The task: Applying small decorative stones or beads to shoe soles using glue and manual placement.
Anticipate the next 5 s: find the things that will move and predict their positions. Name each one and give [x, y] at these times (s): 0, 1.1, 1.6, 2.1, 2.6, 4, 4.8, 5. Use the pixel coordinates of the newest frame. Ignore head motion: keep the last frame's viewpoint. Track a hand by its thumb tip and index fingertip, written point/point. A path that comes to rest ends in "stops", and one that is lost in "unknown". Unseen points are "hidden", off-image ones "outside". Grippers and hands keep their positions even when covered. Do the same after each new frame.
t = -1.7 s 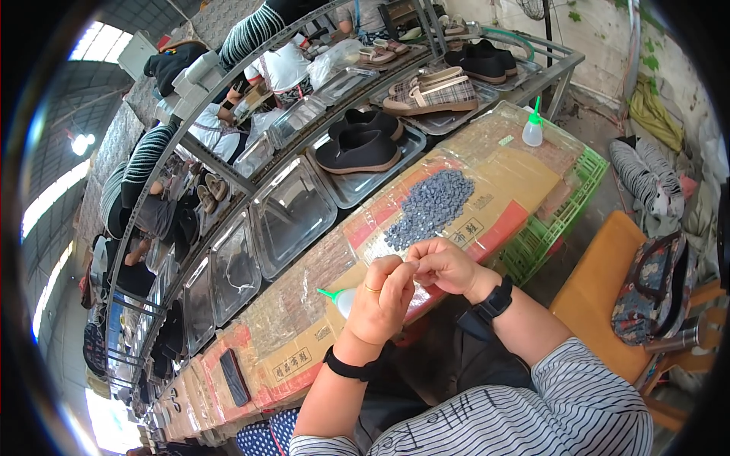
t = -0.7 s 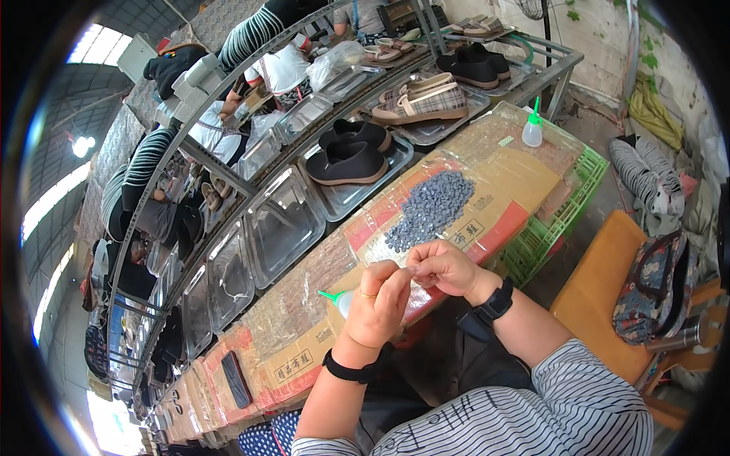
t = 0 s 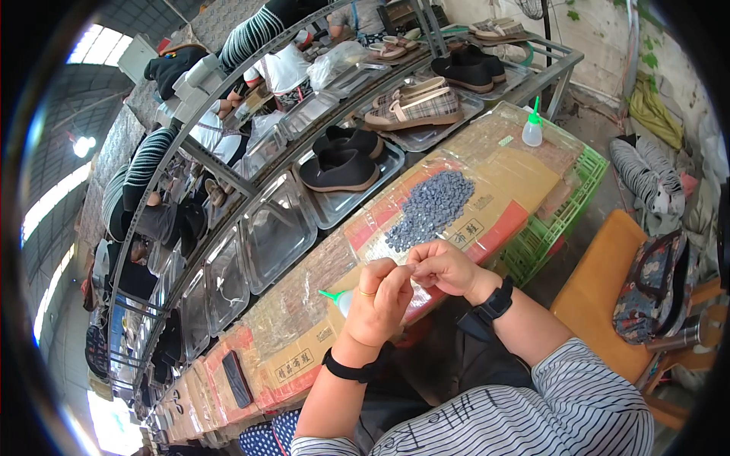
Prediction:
pair of black slip-on shoes: [341, 162] [304, 183] [174, 356] [235, 386] hidden hidden hidden hidden
glue bottle with green nozzle: [346, 303] [346, 303] [346, 303] [346, 303] [357, 304] [337, 380] [321, 413] [321, 416]
left hand: [403, 278]/[409, 267] [273, 356]/[283, 356] [267, 367]/[277, 365] [302, 355]/[297, 368] unknown
right hand: [414, 269]/[417, 272] [356, 170]/[350, 161] [257, 316]/[259, 290] [321, 416]/[312, 410] [370, 318]/[351, 290] [349, 394]/[327, 360] [337, 428]/[309, 395] [337, 428]/[305, 399]

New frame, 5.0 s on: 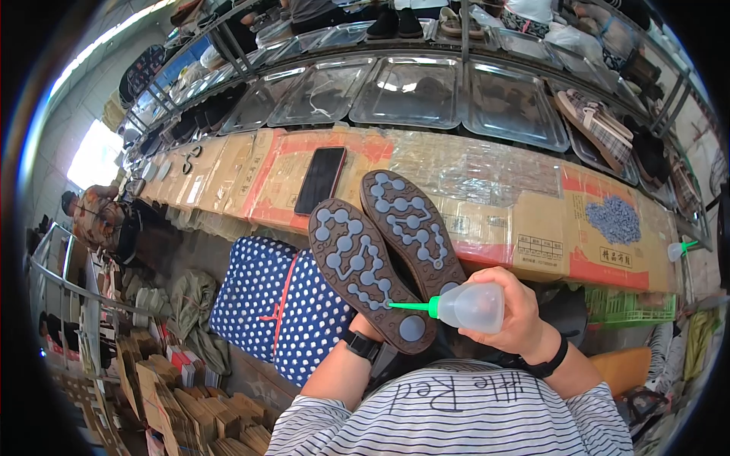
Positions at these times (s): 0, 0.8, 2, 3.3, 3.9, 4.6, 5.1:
glue bottle with green nozzle: [469, 308] [544, 222] stops
small blue-grey bead: hidden hidden hidden hidden hidden [471, 263] [384, 304]
right hand: [461, 330]/[476, 277] [584, 232]/[588, 227] [441, 269]/[439, 263] [434, 263]/[444, 255] [590, 226]/[592, 223] [481, 263]/[479, 255] [394, 304]/[391, 298]

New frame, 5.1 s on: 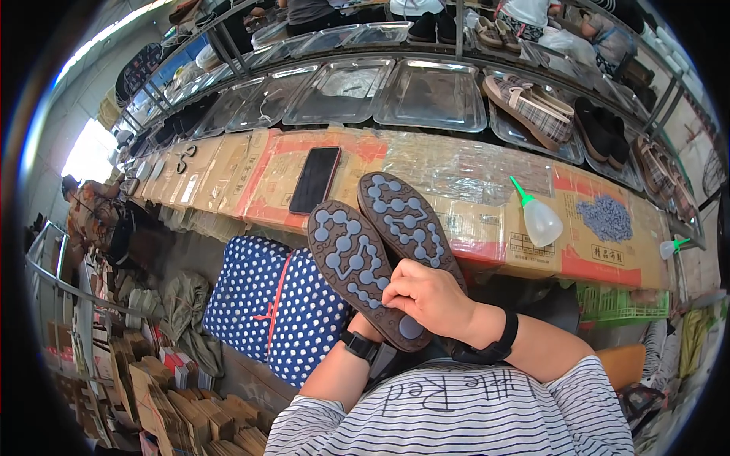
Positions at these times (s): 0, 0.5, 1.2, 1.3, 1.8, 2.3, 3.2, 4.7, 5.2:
pair of black slip-on shoes: [602, 132] [602, 132] [602, 132] [602, 132] [602, 132] [609, 126] [563, 204] [451, 267] [448, 268]
glue bottle with green nozzle: [540, 220] [540, 220] [540, 220] [540, 220] [540, 220] [540, 220] [540, 220] [555, 283] [554, 285]
right hand: [392, 303]/[389, 297] [403, 307]/[395, 300] [479, 291]/[467, 288] [527, 268]/[518, 262] [587, 255]/[587, 247] [601, 161]/[612, 141] [528, 272]/[547, 264] [554, 305]/[576, 260] [549, 304]/[575, 264]

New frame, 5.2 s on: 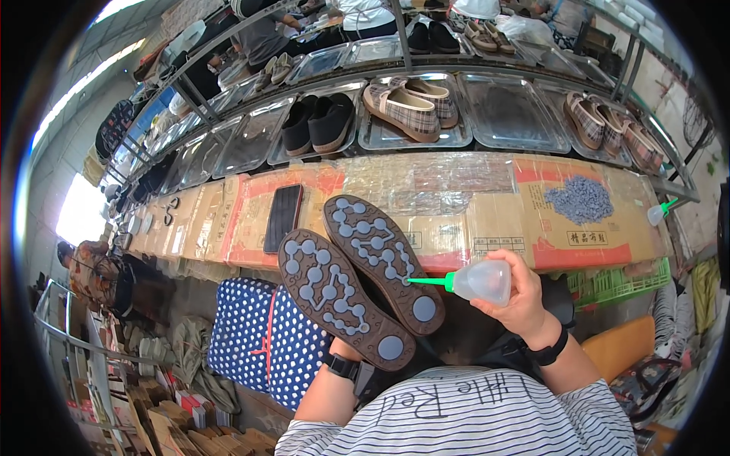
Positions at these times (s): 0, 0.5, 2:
glue bottle with green nozzle: [480, 282] [482, 284] [500, 221]
left hand: [374, 317]/[376, 303] [382, 314]/[381, 299] [386, 331]/[388, 313]
right hand: [471, 303]/[492, 257] [474, 308]/[487, 258] [505, 239]/[523, 205]

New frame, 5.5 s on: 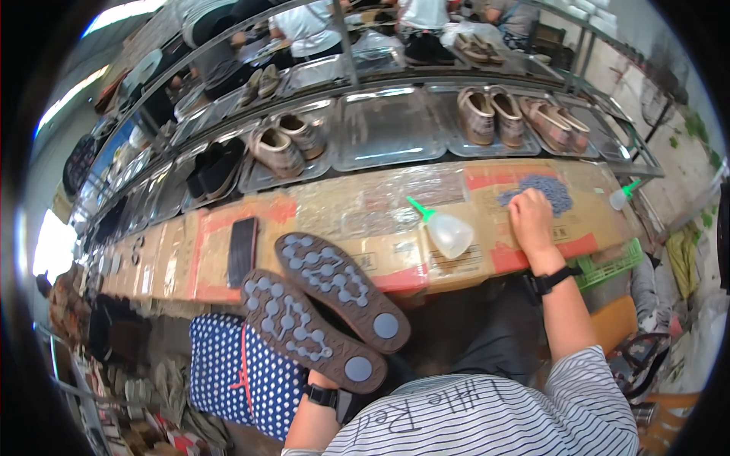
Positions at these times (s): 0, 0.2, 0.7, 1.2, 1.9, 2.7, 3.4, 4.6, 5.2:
pair of black slip-on shoes: [326, 311] [325, 311] [316, 308] [309, 310] [295, 325] [379, 96] [437, 106] stops
left hand: [339, 341]/[340, 329] [342, 333]/[340, 321] [347, 313]/[344, 301] [346, 316]/[343, 303] [340, 299]/[338, 283] [318, 114]/[317, 104] [364, 245]/[371, 246] [505, 242]/[509, 235] [509, 237]/[512, 232]
right hand: [515, 205]/[516, 201] [474, 239]/[474, 232] [340, 353]/[333, 349] [344, 352]/[337, 347] [411, 310]/[388, 309] [519, 239]/[515, 234] [537, 221]/[534, 226] [516, 230]/[508, 229] [515, 235]/[509, 236]

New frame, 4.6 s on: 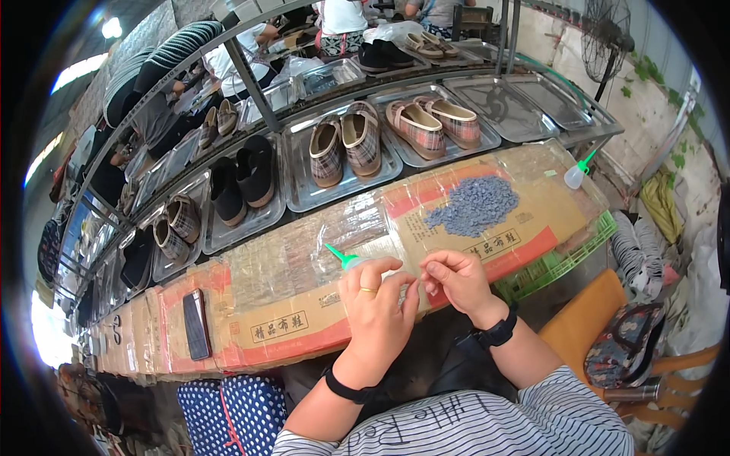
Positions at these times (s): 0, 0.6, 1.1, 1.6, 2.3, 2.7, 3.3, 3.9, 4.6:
left hand: [411, 286]/[410, 281] [418, 277]/[417, 273] [418, 278]/[416, 272] [416, 279]/[417, 275] [421, 278]/[420, 271] [417, 279]/[418, 273] [411, 284]/[411, 278] [411, 283]/[408, 278] [410, 295]/[406, 297]
right hand: [431, 264]/[421, 264] [429, 271]/[422, 273] [429, 272]/[425, 274] [432, 269]/[425, 272] [431, 274]/[426, 273] [429, 273]/[425, 273] [426, 275]/[420, 276] [421, 278]/[416, 279] [430, 276]/[424, 282]

